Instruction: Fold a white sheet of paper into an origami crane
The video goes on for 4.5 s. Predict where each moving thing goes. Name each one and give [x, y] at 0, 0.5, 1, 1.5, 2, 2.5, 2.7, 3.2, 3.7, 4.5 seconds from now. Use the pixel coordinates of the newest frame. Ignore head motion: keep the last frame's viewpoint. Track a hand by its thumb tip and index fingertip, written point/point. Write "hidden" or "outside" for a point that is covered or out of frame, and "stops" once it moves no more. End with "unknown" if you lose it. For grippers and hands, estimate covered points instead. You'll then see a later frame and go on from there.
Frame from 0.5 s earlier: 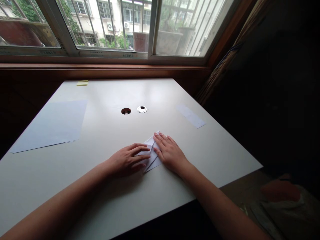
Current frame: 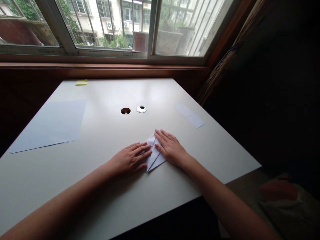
folded white origami paper: [154, 153] [155, 153] [155, 152] [152, 146] [151, 144] [150, 143] [149, 142] [150, 143] [150, 143] [151, 147]
left hand: [146, 166]/[153, 152] [145, 166]/[155, 157] [148, 169]/[155, 158] [148, 164]/[153, 153] [147, 162]/[153, 150] [146, 163]/[153, 150] [147, 163]/[154, 150] [147, 162]/[154, 150] [147, 162]/[153, 150] [145, 163]/[151, 146]
right hand: [156, 145]/[154, 133] [156, 142]/[153, 131] [157, 130]/[156, 121] [157, 142]/[156, 128] [158, 137]/[158, 138] [156, 136]/[156, 137] [153, 137]/[154, 139] [155, 136]/[154, 139] [158, 133]/[155, 136] [153, 142]/[149, 135]

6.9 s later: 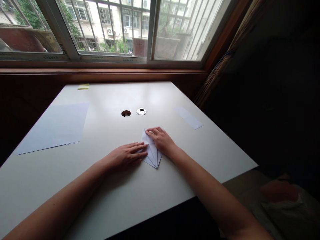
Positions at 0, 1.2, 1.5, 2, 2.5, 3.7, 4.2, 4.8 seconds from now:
folded white origami paper: [151, 149] [151, 149] [151, 149] [151, 149] [150, 153] [149, 143] stops
left hand: [139, 160]/[148, 154] [141, 162]/[150, 154] [141, 161]/[150, 155] [141, 163]/[150, 154] [137, 151]/[145, 145] [136, 149]/[139, 145] [134, 145]/[138, 145] [132, 151]/[141, 148]
right hand: [152, 137]/[145, 132] [148, 141]/[141, 139] [148, 142]/[142, 138] [147, 139]/[141, 133] [149, 138]/[142, 134] [154, 147]/[143, 146] [148, 152]/[142, 149] [145, 150]/[144, 145]

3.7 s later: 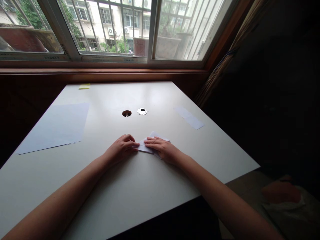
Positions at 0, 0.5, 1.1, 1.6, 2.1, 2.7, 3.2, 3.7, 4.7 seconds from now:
folded white origami paper: [150, 143] [150, 142] [151, 144] [151, 143] [151, 143] [151, 143] [151, 144] [151, 144] [159, 139]
left hand: [137, 149]/[140, 146] [135, 146]/[139, 145] [133, 152]/[142, 148] [134, 153]/[140, 151] [131, 152]/[141, 151] [130, 155]/[137, 155] [128, 150]/[136, 151] [129, 152]/[139, 153] [133, 153]/[139, 147]
right hand: [155, 147]/[144, 146] [149, 152]/[143, 150] [146, 151]/[145, 145] [143, 148]/[146, 147] [144, 147]/[146, 147] [144, 148]/[145, 145] [143, 149]/[142, 144] [143, 149]/[141, 144] [148, 142]/[145, 139]

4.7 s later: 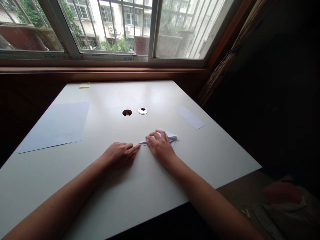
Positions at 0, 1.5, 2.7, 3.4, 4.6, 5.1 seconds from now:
left hand: [134, 153]/[140, 146] [134, 150]/[138, 145] [136, 152]/[140, 147] [140, 155]/[147, 146] [148, 160]/[154, 151] [148, 160]/[154, 151]
right hand: [148, 142]/[146, 138] [146, 146]/[142, 143] [149, 143]/[146, 144] [150, 143]/[148, 145] [164, 161]/[156, 148] [174, 157]/[165, 148]

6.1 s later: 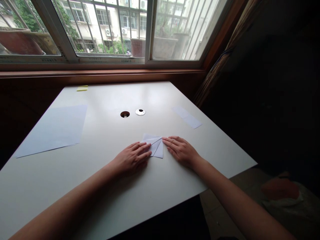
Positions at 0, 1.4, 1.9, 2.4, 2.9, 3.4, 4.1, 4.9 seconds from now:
folded white origami paper: [153, 146] [151, 147] [150, 147] [150, 146] [146, 145] [144, 144] stops
left hand: [146, 163]/[152, 153] [144, 158]/[147, 157] [141, 154]/[143, 153] [144, 158]/[141, 154] [138, 151]/[147, 146] [134, 146]/[144, 144] [136, 149]/[144, 147] [132, 160]/[143, 158]
right hand: [169, 148]/[162, 140] [160, 148]/[155, 140] [157, 148]/[152, 144] [161, 149]/[158, 141] [158, 154]/[154, 148] [156, 159]/[150, 155] [151, 164]/[143, 158] [152, 166]/[142, 160]

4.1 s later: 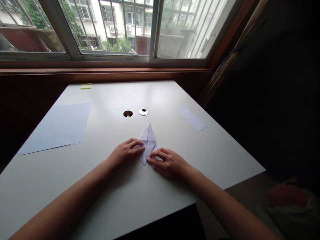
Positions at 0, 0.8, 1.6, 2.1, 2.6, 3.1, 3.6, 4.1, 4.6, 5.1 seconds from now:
left hand: [139, 151]/[147, 149] [135, 162]/[146, 161] [136, 167]/[146, 165] [135, 167]/[146, 165] [136, 167]/[146, 165] [135, 167]/[146, 166] [137, 168]/[146, 166] [138, 170]/[147, 167] [138, 157]/[147, 148] [140, 160]/[148, 149]
right hand: [155, 167]/[146, 160] [156, 170]/[146, 163] [156, 170]/[145, 163] [156, 170]/[144, 163] [155, 170]/[145, 162] [155, 170]/[145, 162] [154, 170]/[145, 162] [155, 164]/[147, 154] [155, 160]/[148, 151] [156, 160]/[148, 150]

